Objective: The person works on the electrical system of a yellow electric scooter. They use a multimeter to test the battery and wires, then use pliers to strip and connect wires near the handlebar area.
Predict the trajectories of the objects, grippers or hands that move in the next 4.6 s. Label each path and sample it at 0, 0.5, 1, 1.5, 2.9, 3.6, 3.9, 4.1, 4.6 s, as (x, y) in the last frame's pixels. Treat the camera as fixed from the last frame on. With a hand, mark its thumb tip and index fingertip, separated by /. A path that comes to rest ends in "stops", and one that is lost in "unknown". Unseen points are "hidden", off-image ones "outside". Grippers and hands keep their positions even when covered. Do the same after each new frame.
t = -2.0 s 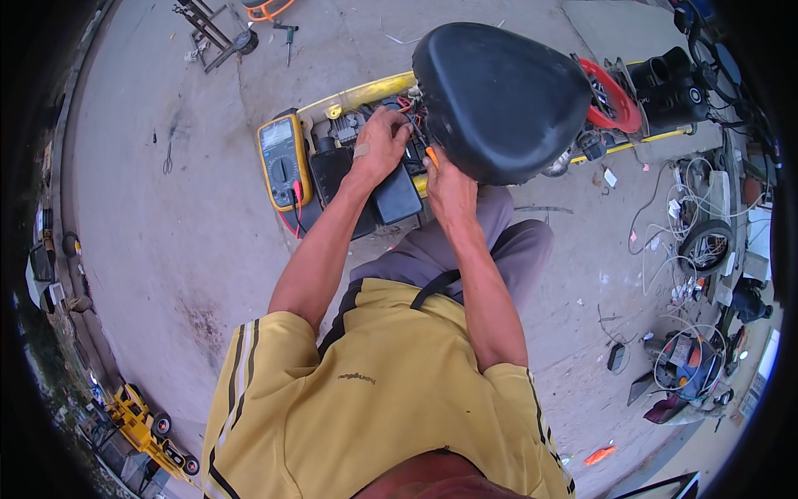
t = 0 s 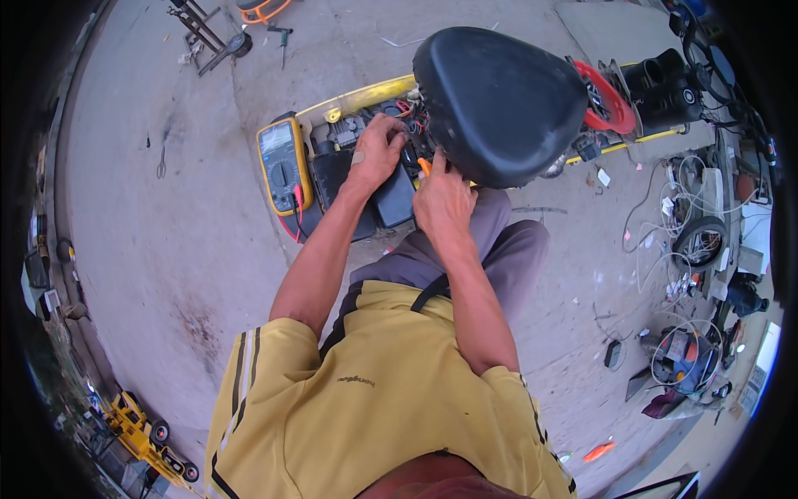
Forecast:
orange-handled wire stripper pliers: (425, 163) (428, 195) (507, 126) (501, 112) stops
black phone in flip case: (394, 197) (394, 197) (394, 197) (394, 197) (394, 197) (394, 197) (391, 190) (392, 196) (387, 163)
left hand: (402, 137)/(402, 132) (402, 135)/(402, 131) (406, 129)/(403, 123) (399, 127)/(398, 123) (399, 133)/(399, 129) (371, 140)/(367, 124) (353, 218)/(325, 190) (403, 228)/(373, 186) (380, 207)/(384, 182)
right hand: (425, 178)/(445, 150) (429, 215)/(441, 178) (496, 139)/(529, 104) (435, 177)/(437, 164) (415, 131)/(412, 117) (440, 220)/(447, 200) (417, 201)/(409, 193) (419, 193)/(404, 194) (395, 193)/(399, 181)

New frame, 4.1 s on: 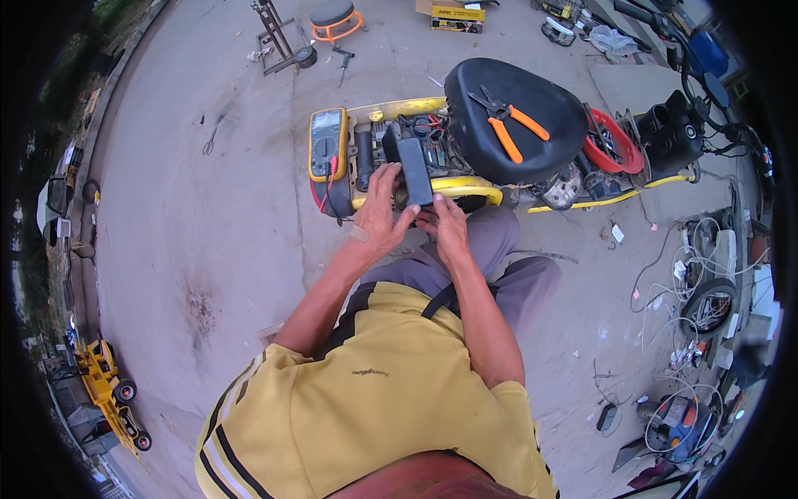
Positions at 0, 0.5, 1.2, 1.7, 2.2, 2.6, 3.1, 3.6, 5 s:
black phone in flip case: (411, 172) (415, 154) (402, 165) stops
left hand: (416, 208)/(398, 168) (401, 198)/(409, 176) (470, 260)/(481, 249) (499, 284)/(507, 274) (387, 249)/(370, 236) (366, 226)/(367, 225) (397, 255)/(408, 259) (322, 156)/(318, 149) (327, 154)/(322, 145)
right hand: (437, 193)/(424, 195) (417, 190)/(422, 183) (557, 260)/(560, 256) (566, 276)/(567, 274) (573, 299)/(575, 298) (511, 266)/(511, 259) (408, 270)/(407, 254) (409, 270)/(407, 261) (412, 268)/(411, 261)

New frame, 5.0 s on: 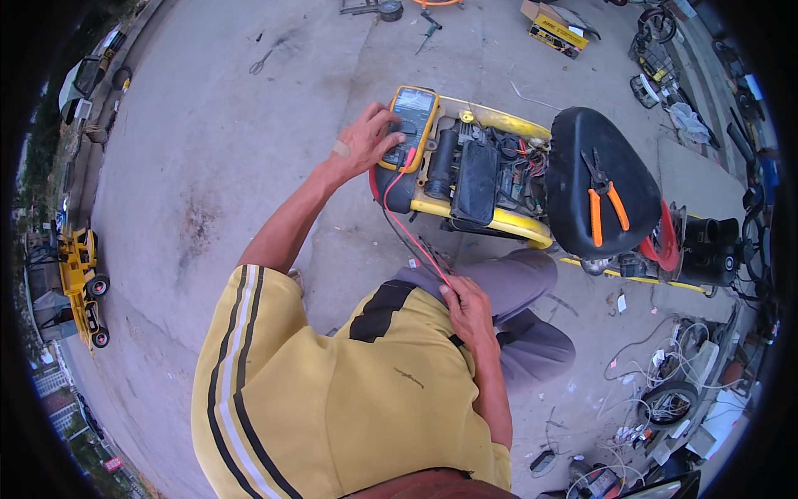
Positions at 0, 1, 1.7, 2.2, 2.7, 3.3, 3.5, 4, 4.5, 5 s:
red test probe with lead: (444, 279) (470, 297) (458, 291) (488, 294) (517, 269) (517, 200) (517, 196) (517, 191) stops
black test probe with lead: (441, 282) (472, 302) (471, 279) (491, 308) (525, 271) (523, 206) (521, 202) (523, 202) (524, 199) (522, 195)
left hand: (400, 136)/(396, 123) (438, 275)/(433, 270) (485, 257)/(489, 285) (459, 347)/(456, 345) (483, 286)/(487, 269) (498, 160)/(500, 152) (502, 161)/(504, 155) (505, 161)/(506, 157) (512, 167)/(511, 155) (504, 163)/(509, 156)
right hand: (445, 288)/(445, 279) (461, 302)/(462, 292) (431, 346)/(425, 330) (509, 295)/(483, 288) (515, 289)/(522, 272) (516, 211)/(529, 208) (511, 205)/(525, 200) (514, 203)/(526, 202) stops

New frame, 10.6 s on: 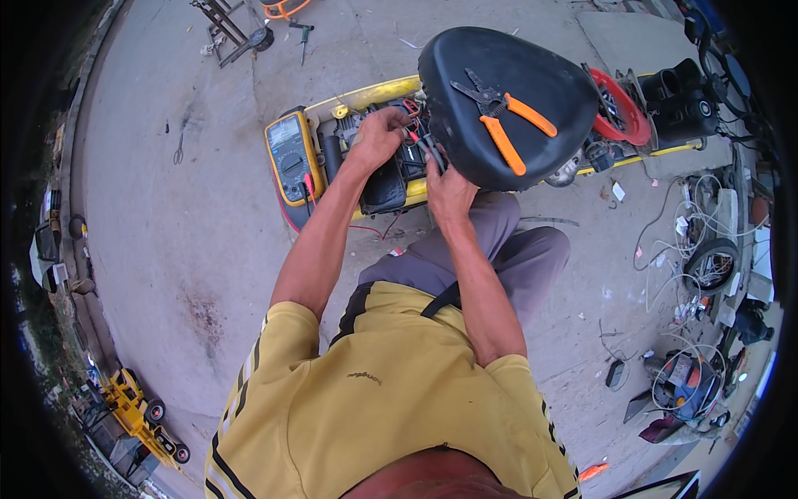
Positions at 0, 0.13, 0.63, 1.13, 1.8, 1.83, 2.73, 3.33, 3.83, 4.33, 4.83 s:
yellow digital multimeter: (293, 158) (293, 158) (293, 158) (293, 158) (293, 158) (293, 158) (293, 158) (292, 150) (285, 151) (421, 262) (559, 73)
black test probe with lead: (434, 152) (433, 153) (436, 152) (437, 155) (434, 157) (434, 157) (432, 204) (538, 280) (569, 335) (603, 343) (671, 357)
left hand: (400, 133)/(405, 123) (399, 134)/(404, 124) (401, 130)/(406, 124) (401, 132)/(407, 125) (403, 135)/(409, 124) (402, 135)/(409, 124) (396, 132)/(398, 118) (333, 173)/(278, 151) (305, 177)/(270, 150) (422, 341)/(367, 243) (564, 119)/(558, 63)
right hand: (427, 158)/(443, 142) (425, 159)/(443, 143) (430, 154)/(445, 139) (429, 161)/(445, 144) (428, 163)/(437, 145) (428, 163)/(437, 145) (436, 208)/(435, 190) (536, 282)/(522, 263) (569, 342)/(559, 315) (604, 352)/(604, 324) (669, 363)/(675, 354)

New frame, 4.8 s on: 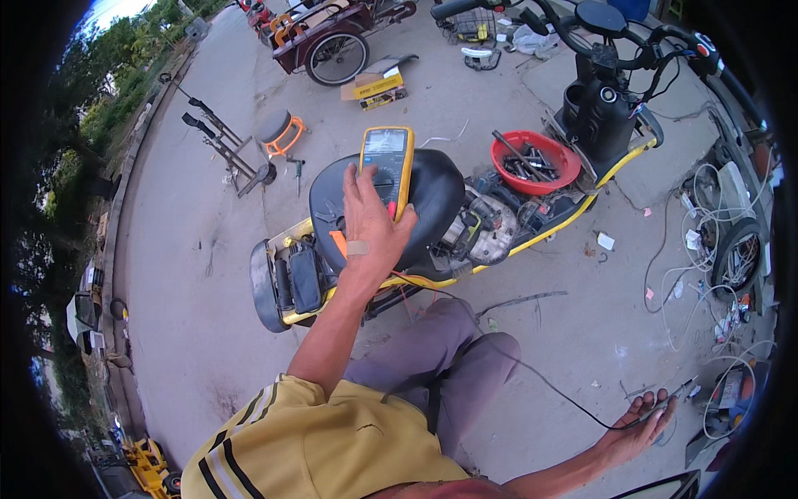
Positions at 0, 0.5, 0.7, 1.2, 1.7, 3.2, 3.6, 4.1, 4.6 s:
black test probe with lead: (663, 402) (752, 357) hidden hidden hidden (708, 160) (704, 146) (691, 134) (671, 127)
left hand: (405, 205)/(371, 165) (428, 201)/(371, 181) (431, 211)/(372, 187) (438, 210)/(398, 179) (626, 224)/(621, 231) (640, 159)/(629, 160) (614, 160)/(607, 163) (605, 163)/(602, 163) (607, 164)/(606, 163)

